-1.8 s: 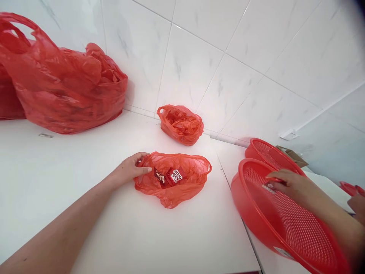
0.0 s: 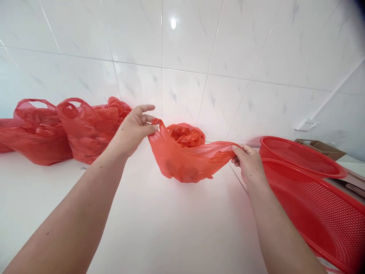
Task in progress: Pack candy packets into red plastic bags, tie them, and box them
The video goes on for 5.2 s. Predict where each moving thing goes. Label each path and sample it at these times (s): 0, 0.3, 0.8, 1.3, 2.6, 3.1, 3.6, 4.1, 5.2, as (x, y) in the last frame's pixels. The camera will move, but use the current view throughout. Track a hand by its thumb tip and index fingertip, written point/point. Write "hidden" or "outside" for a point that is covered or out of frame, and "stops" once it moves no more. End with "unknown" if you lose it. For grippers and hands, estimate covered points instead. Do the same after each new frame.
red plastic bag with candy: (187, 162) (187, 167) (185, 161) (180, 164) (177, 179) (179, 182) stops
left hand: (158, 128)/(155, 108) (155, 126)/(151, 113) (155, 121)/(150, 108) (162, 163)/(157, 148) (171, 164)/(170, 165) (170, 165)/(165, 174) (181, 171)/(177, 168) (177, 164)/(183, 164) (176, 164)/(183, 164)
right hand: (232, 147)/(234, 152) (231, 147)/(230, 148) (237, 141)/(236, 135) (210, 159)/(208, 149) (173, 178)/(171, 163) (184, 165)/(179, 175) (179, 166)/(183, 174) (183, 165)/(183, 176) (184, 170)/(181, 171)

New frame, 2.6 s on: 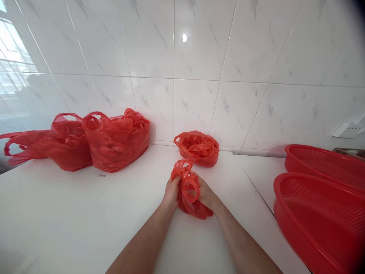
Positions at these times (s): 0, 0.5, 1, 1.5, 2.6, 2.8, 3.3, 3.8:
red plastic bag with candy: (189, 193) (192, 197) (195, 199) (196, 199) (194, 198) (195, 199) (197, 198) (198, 197)
left hand: (183, 175)/(182, 176) (181, 176)/(176, 186) (194, 184)/(189, 180) (189, 176)/(196, 176) (188, 176)/(195, 175) (189, 176)/(195, 175) stops
right hand: (185, 193)/(183, 175) (196, 177)/(192, 189) (191, 179)/(196, 187) (195, 178)/(195, 189) (196, 182)/(194, 183) (196, 183)/(192, 179) (199, 183)/(198, 178) (204, 180)/(201, 174)

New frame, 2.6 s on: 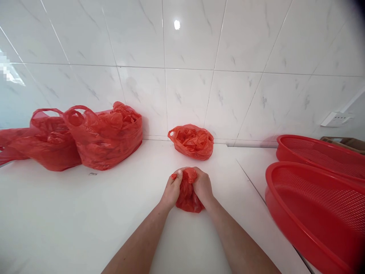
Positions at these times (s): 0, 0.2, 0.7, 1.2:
right hand: (191, 175)/(188, 177) (190, 177)/(187, 173) (193, 177)/(192, 171) (198, 174)/(195, 167)

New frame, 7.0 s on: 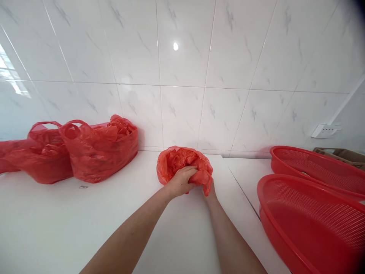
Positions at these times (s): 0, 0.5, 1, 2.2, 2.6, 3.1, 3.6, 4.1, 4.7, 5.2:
empty red plastic bag: hidden hidden (173, 131) (180, 183) (189, 188) (188, 194) (184, 189) (182, 194) (182, 184) (179, 187)
small red bag stuffed with plastic bags: (184, 167) (184, 171) (187, 164) (185, 154) stops
left hand: (196, 187)/(201, 180) (189, 162)/(186, 155) (164, 138)/(164, 138) (179, 200)/(183, 190) (167, 187)/(165, 179) (163, 186)/(166, 186) (150, 179)/(150, 184) (176, 194)/(180, 192) (163, 184)/(161, 184) (153, 182)/(155, 179)

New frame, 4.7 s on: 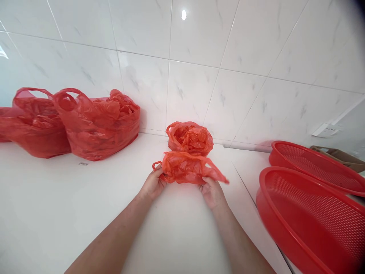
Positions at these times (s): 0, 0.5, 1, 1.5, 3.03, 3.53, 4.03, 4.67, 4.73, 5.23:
empty red plastic bag: (187, 168) (183, 170) (185, 172) (185, 176) (188, 182) (191, 195) (189, 199) (189, 190) stops
left hand: (168, 167)/(166, 167) (157, 164)/(159, 162) (160, 164)/(161, 163) unknown
right hand: (202, 176)/(203, 171) (210, 171)/(208, 175) (209, 175)/(196, 197) (227, 177)/(209, 184) (190, 180)/(192, 176) (200, 180)/(201, 189) (195, 188)/(188, 177) (200, 178)/(198, 166) (198, 179)/(200, 165) (199, 180)/(202, 166)

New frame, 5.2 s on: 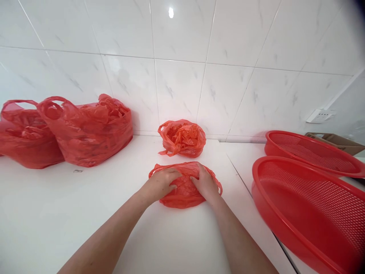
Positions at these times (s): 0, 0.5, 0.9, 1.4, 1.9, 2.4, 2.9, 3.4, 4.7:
empty red plastic bag: (184, 185) (185, 186) (182, 182) (183, 182) (182, 183) (181, 184) (183, 185) (183, 195) (181, 195)
left hand: (173, 187)/(183, 179) (171, 195)/(179, 193) (178, 187)/(183, 175) (176, 184)/(181, 173) (169, 190)/(170, 185) (169, 177)/(170, 175) (178, 206)/(183, 197) (179, 212)/(181, 215) (164, 175)/(159, 163)
right hand: (193, 176)/(196, 163) (195, 176)/(199, 162) (190, 178)/(188, 170) (184, 186)/(189, 175) (184, 183)/(179, 174) (188, 174)/(185, 170) (189, 177)/(188, 172) (186, 184)/(187, 189) (199, 171)/(195, 175)

